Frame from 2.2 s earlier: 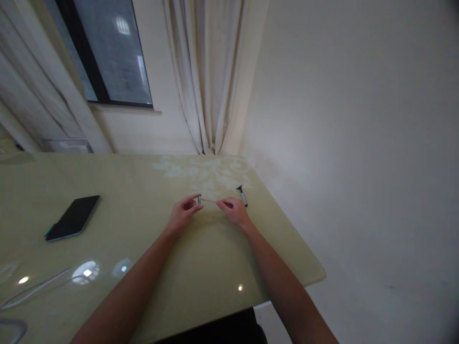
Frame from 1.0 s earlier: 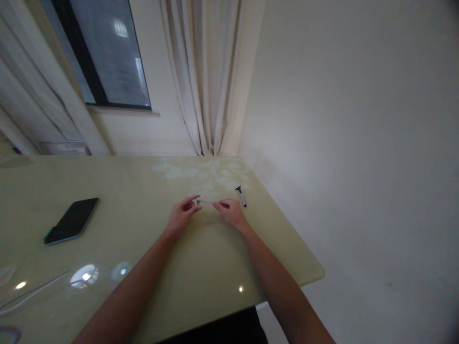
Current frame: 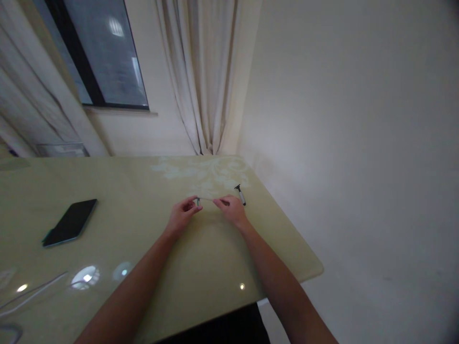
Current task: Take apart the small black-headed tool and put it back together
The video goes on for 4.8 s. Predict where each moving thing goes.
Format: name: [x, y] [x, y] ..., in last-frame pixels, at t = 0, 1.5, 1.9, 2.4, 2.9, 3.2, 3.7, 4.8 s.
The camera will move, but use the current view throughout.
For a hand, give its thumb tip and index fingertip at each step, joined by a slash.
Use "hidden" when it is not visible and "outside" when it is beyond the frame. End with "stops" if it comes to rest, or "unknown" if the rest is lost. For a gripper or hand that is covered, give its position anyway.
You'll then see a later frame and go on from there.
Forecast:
green razor blade cartridge: [198, 202] [229, 195] [229, 193] [231, 196] [233, 194] [234, 193] [180, 196] [179, 199]
thin white toothbrush: [214, 201] [255, 195] stops
left hand: [202, 206]/[200, 197] [232, 198]/[229, 192] [231, 198]/[230, 193] [206, 213]/[205, 219] [207, 217]/[197, 227] [209, 218]/[200, 229] [210, 231]/[204, 240] [239, 199]/[235, 200]
right hand: [215, 200]/[216, 204] [255, 199]/[252, 196] [254, 193]/[255, 188] [242, 193]/[242, 194] [233, 200]/[232, 193] [235, 199]/[233, 194] [180, 203]/[182, 197] [254, 198]/[256, 198]

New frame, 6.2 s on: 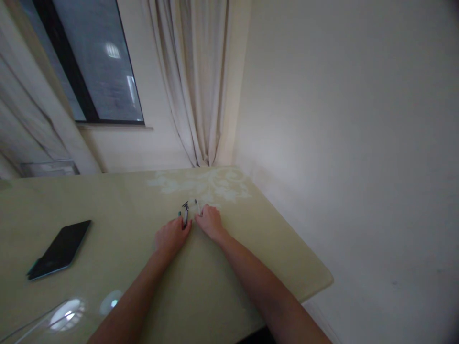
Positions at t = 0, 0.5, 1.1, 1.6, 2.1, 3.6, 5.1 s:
green razor blade cartridge: [179, 215] [179, 215] [179, 215] [179, 215] [179, 215] [179, 215] [202, 212]
razor handle, silver with black head: [185, 215] [190, 212] [190, 212] [186, 209] [221, 216] [220, 225] [231, 208]
left hand: [190, 220]/[183, 228] [189, 222]/[183, 229] [191, 222]/[183, 227] [183, 218]/[179, 226] [212, 235]/[207, 239] [209, 235]/[212, 222] [208, 217]/[206, 210]
right hand: [197, 213]/[202, 213] [214, 222]/[213, 224] [214, 219]/[214, 221] [212, 219]/[212, 222] [218, 205]/[210, 218] [211, 225]/[217, 241] [225, 198]/[222, 213]

